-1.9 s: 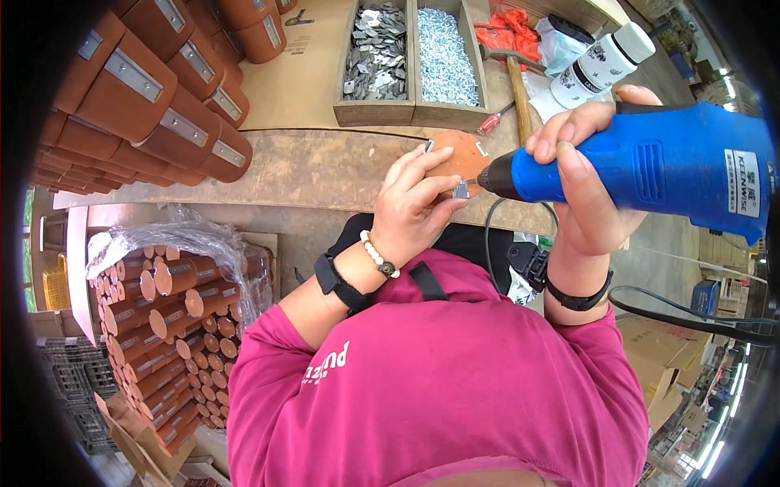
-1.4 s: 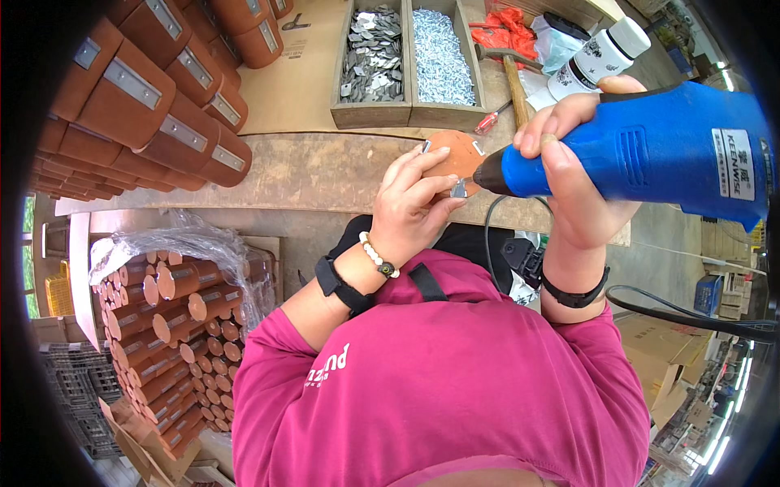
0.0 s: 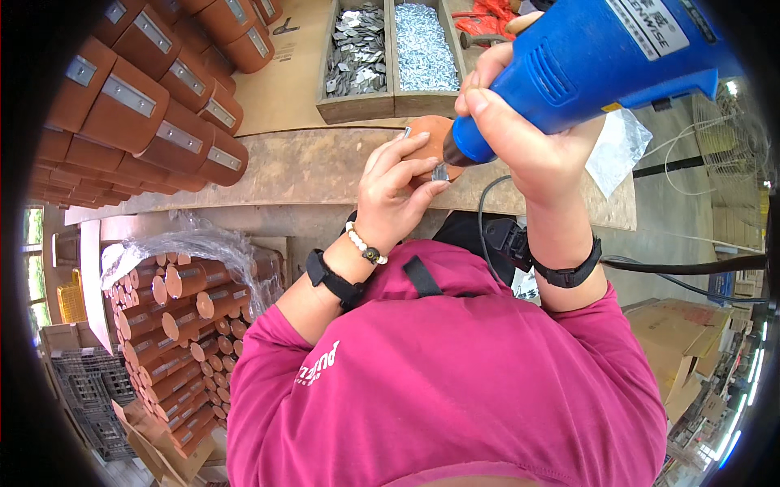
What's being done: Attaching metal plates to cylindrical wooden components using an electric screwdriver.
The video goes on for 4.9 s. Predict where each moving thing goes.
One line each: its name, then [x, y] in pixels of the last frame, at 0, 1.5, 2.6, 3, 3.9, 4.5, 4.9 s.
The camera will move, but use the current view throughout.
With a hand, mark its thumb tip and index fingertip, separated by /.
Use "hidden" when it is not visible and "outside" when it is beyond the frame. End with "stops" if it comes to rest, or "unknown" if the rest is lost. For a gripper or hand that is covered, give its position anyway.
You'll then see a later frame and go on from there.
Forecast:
blue electric screwdriver: [579, 67] [674, 155] [673, 161] [683, 182] [668, 187] [667, 188] [669, 201]
brown wooden cylinder: [431, 142] [446, 146] stops
small metal plate: [440, 173] [431, 155] [427, 143] stops
small silver screw: hidden hidden hidden hidden [431, 147] [453, 171] [465, 178]
left hand: [439, 186]/[432, 164] [423, 183]/[433, 103] [425, 78]/[421, 72] [424, 72]/[421, 67] [421, 139]/[420, 146] [450, 174]/[448, 167] [454, 188]/[457, 175]
right hand: [473, 90]/[502, 51] [664, 147]/[681, 97] [662, 151]/[673, 107] [679, 173]/[692, 123] [656, 177]/[675, 120] [660, 178]/[679, 123] [663, 193]/[689, 131]

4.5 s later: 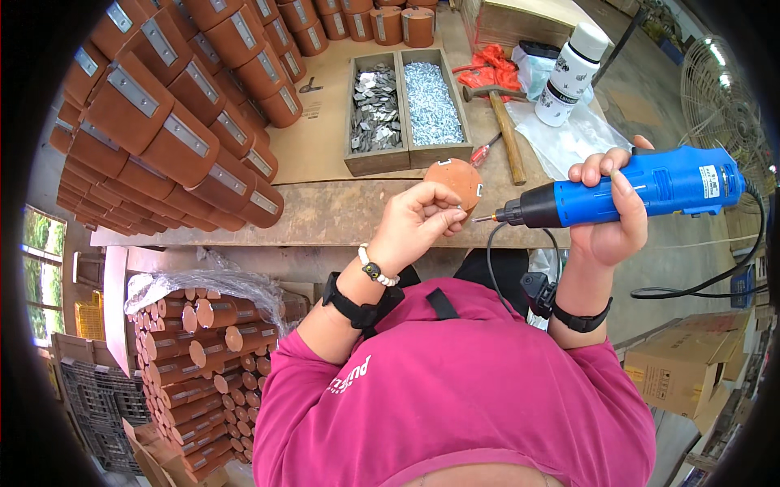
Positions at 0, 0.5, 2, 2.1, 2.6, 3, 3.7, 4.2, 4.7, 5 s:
blue electric screwdriver: [634, 190] [635, 200] [643, 198] [641, 195] [644, 197] [642, 202] [641, 210] [630, 204] [617, 183] [598, 167]
brown wooden cylinder: [455, 184] [455, 184] [446, 192] [440, 192] stops
small metal plate: hidden hidden hidden hidden hidden hidden [436, 195] [445, 207] stops
small silver screw: [461, 211] [470, 216] [491, 197] [491, 196] [493, 197] [492, 198] [489, 213] [477, 214] [457, 208] [446, 204]
left hand: [458, 213]/[456, 207] [462, 225]/[463, 214] [444, 219]/[455, 152] [419, 162]/[415, 124] [368, 131]/[362, 123] [427, 152]/[422, 148] [436, 216]/[437, 182] [440, 218]/[439, 201] stops
right hand: [623, 183]/[637, 131] [625, 194]/[646, 135] [651, 199]/[669, 150] [649, 193]/[665, 146] [648, 193]/[664, 147] [650, 197]/[666, 150] [646, 208]/[664, 156] [629, 199]/[653, 146] [600, 174]/[625, 122] [558, 166]/[589, 103]

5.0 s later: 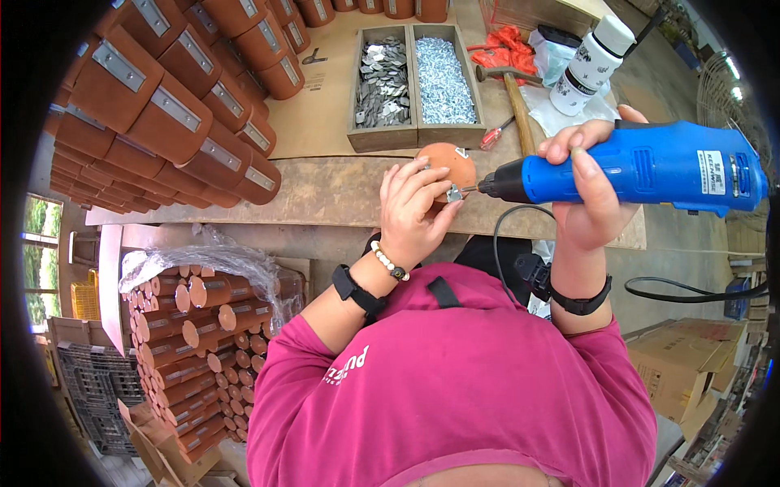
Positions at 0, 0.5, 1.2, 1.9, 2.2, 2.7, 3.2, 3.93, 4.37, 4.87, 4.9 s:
blue electric screwdriver: [628, 169] [612, 148] [602, 135] [591, 131] [613, 130] [630, 146] [635, 156] [642, 189] [617, 139] [608, 132] [607, 131]
small silver screw: [461, 191] [453, 185] hidden hidden [449, 176] [458, 179] [461, 179] [470, 194] [459, 184] hidden hidden
right hand: [587, 162]/[623, 100] [540, 144]/[587, 81] [509, 142]/[552, 75] [504, 145]/[536, 90] [547, 124]/[574, 89] [580, 128]/[605, 87] [599, 141]/[625, 94] [591, 185]/[642, 94] [545, 134]/[580, 84] [525, 134]/[566, 75] [524, 134]/[565, 76]

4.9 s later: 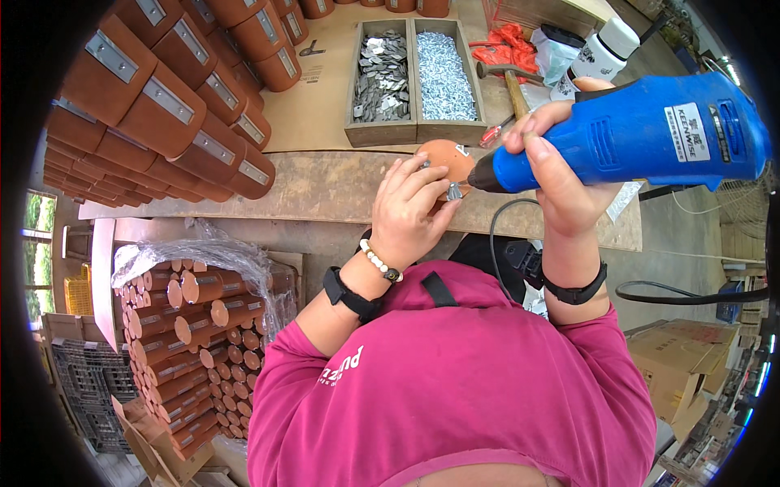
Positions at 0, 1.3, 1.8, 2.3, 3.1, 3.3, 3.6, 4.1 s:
blue electric screwdriver: [615, 138] [585, 89] [576, 81] [578, 85] [617, 125] [654, 156] [659, 175] [657, 177]
small metal plate: [425, 163] [425, 163] [426, 164] [427, 165] [419, 160] [444, 152] stops
small metal plate: [455, 192] [453, 191] [455, 192] [455, 193] [450, 191] [444, 192] [440, 186] [440, 186]
left hand: [451, 200]/[447, 184] [451, 200]/[446, 186] [449, 202]/[446, 187] [450, 202]/[446, 186] [451, 207]/[415, 138] [443, 211]/[435, 127] [444, 107]/[447, 86] [444, 105]/[441, 102]
right hand: [530, 136]/[574, 79] [493, 117]/[508, 85] [482, 117]/[490, 108] [488, 118]/[498, 112] [535, 132]/[574, 75] [630, 143]/[652, 97] [640, 166]/[660, 124] [633, 168]/[654, 126]

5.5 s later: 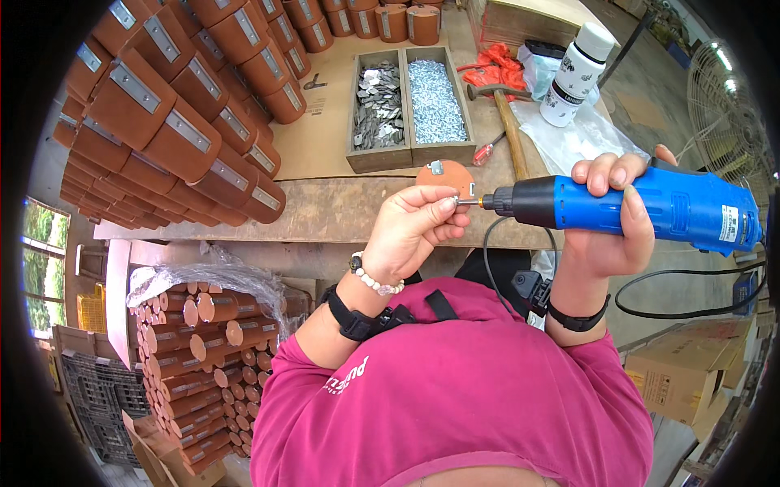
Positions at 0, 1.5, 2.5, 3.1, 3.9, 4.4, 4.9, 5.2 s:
blue electric screwdriver: [631, 205] [630, 196] [642, 196] [647, 207] [634, 198] [621, 183] [585, 149] [570, 139]
brown wooden cylinder: [445, 181] [445, 181] [445, 181] [445, 181] [432, 188] [422, 185] [417, 182] [414, 182]
small metal plate: [433, 204] [433, 204] [433, 204] hidden hidden [402, 185] hidden hidden
small metal plate: hidden hidden hidden [470, 191] [441, 206] stops
small silver screw: [462, 202] [478, 199] [495, 192] [498, 200] [480, 209] [461, 205] [430, 193] [425, 191]
left hand: [442, 200]/[452, 192] [442, 143]/[450, 136] [380, 136]/[377, 131] [459, 195]/[470, 185] [434, 231]/[440, 200] [431, 218]/[424, 192] [434, 213]/[428, 195] [436, 212]/[428, 196]
right hand: [636, 204]/[664, 139] [656, 205]/[675, 135] [657, 194]/[675, 137] [664, 203]/[679, 150] [635, 192]/[653, 137] [600, 175]/[626, 118] [536, 148]/[567, 84] [513, 143]/[547, 81]

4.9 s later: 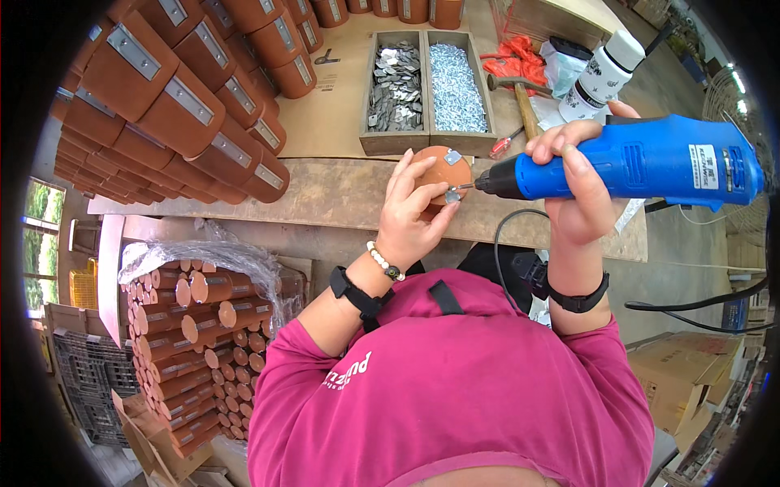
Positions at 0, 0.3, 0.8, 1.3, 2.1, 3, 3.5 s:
blue electric screwdriver: [624, 164] [611, 152] [608, 146] [604, 125] [572, 86] stops
right hand: [576, 155]/[611, 95] [553, 146]/[592, 87] [531, 145]/[569, 82] [484, 147]/[511, 92] [482, 122]/[500, 73] [473, 128]/[480, 122] [485, 120]/[506, 60]

